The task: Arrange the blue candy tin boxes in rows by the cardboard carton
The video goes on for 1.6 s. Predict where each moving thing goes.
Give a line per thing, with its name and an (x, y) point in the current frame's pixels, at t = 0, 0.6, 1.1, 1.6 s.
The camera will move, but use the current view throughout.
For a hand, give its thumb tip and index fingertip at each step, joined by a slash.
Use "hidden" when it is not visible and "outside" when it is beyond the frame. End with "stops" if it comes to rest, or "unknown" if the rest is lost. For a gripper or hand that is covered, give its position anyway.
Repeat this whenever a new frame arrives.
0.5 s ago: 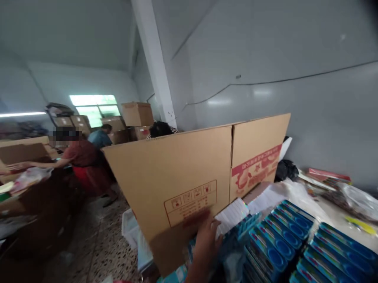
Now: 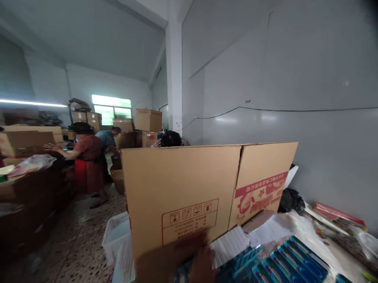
row of blue candy tins with silver patches: (236, 266) outside (230, 273) (234, 259)
left hand: (216, 275)/(216, 257) (210, 266)/(208, 247) (206, 252)/(207, 251) (207, 245)/(209, 246)

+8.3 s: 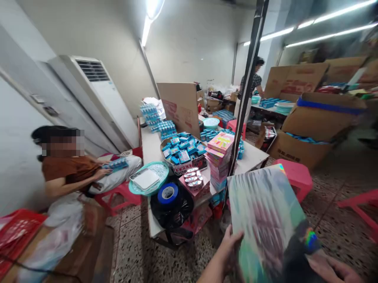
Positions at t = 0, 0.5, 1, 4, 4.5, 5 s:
holographic sticker sheet with white backing: (270, 224) (257, 229) (239, 229) outside hidden hidden
left hand: (241, 231)/(238, 223) (222, 221)/(223, 209) (200, 210)/(204, 213) outside unknown

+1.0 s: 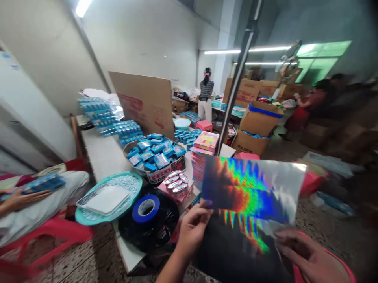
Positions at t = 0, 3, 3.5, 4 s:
holographic sticker sheet with white backing: (248, 216) outside hidden hidden
left hand: (207, 212)/(210, 214) outside unknown

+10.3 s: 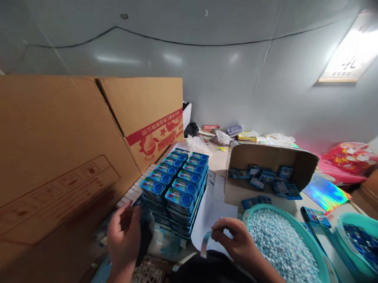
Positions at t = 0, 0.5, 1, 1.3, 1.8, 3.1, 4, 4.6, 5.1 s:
small holographic sticker strip: (206, 242) (213, 236) (204, 227) (204, 234) (209, 231) (218, 215) (218, 213) (190, 210) (187, 198)
left hand: (139, 206)/(132, 202) (146, 207)/(137, 205) (218, 270)/(200, 220) (198, 239)/(202, 239) (157, 226)/(155, 227) (154, 226)/(151, 212) (154, 237)/(157, 234) (171, 209)/(176, 185) (180, 192)/(181, 191)
right hand: (212, 232)/(211, 230) (215, 229)/(213, 231) (208, 221)/(207, 228) (208, 229)/(207, 235) (210, 223)/(211, 227) (218, 211)/(222, 213) (218, 209)/(222, 208) (196, 199)/(193, 203) (194, 194)/(189, 194)

